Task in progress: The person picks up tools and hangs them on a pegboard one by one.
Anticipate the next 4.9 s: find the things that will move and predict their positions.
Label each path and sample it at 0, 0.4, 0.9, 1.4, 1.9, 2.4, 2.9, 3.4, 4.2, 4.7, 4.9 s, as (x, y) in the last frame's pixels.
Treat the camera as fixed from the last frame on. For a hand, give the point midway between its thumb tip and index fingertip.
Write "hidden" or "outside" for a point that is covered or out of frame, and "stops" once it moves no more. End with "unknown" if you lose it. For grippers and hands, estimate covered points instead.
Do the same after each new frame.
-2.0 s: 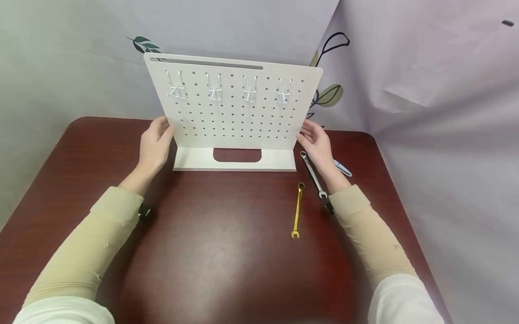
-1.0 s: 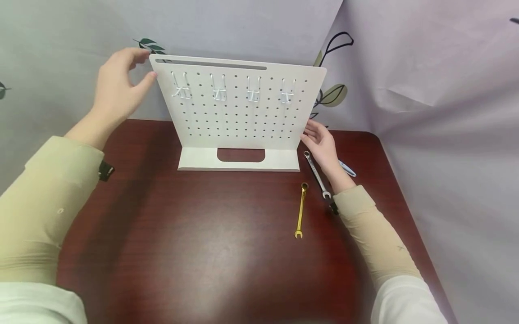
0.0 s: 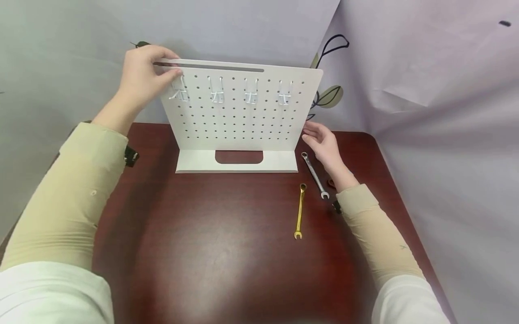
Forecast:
light blue scissors: hidden (334, 161) (334, 161) (334, 161) (333, 161) (333, 160) (335, 159) (335, 148) (315, 125) (299, 117) (296, 117)
right hand: (303, 127) (318, 131) (333, 146) (335, 158) (334, 163) (334, 165) (338, 163) (337, 151) (315, 128) (299, 121) (295, 120)

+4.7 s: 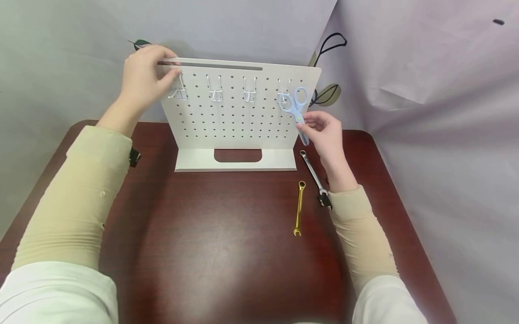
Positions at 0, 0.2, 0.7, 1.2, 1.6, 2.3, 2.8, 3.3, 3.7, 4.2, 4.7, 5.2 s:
light blue scissors: (298, 115) (295, 115) (290, 114) (287, 112) (278, 111) stops
silver wrench: (313, 173) (313, 173) (313, 173) (313, 173) (313, 173) (313, 173) (313, 173) (313, 173) (311, 172) (313, 170) (316, 170) (318, 159)
right hand: (297, 119) (294, 118) (287, 118) (283, 117) (283, 120) (300, 145) (307, 160) (308, 165) (307, 166) (309, 166) (310, 165) (315, 154)

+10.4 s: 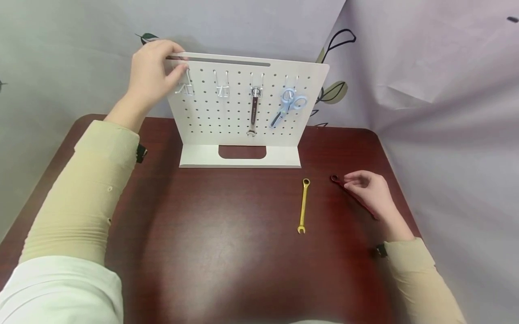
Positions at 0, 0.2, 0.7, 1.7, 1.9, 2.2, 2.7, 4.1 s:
red wrench: (355, 196) (355, 196) (355, 196) (354, 196) (355, 196) (354, 198) (349, 192) (275, 145)
right hand: (345, 182) (347, 186) (351, 189) (348, 193) (348, 193) (348, 194) (342, 185) (267, 140)

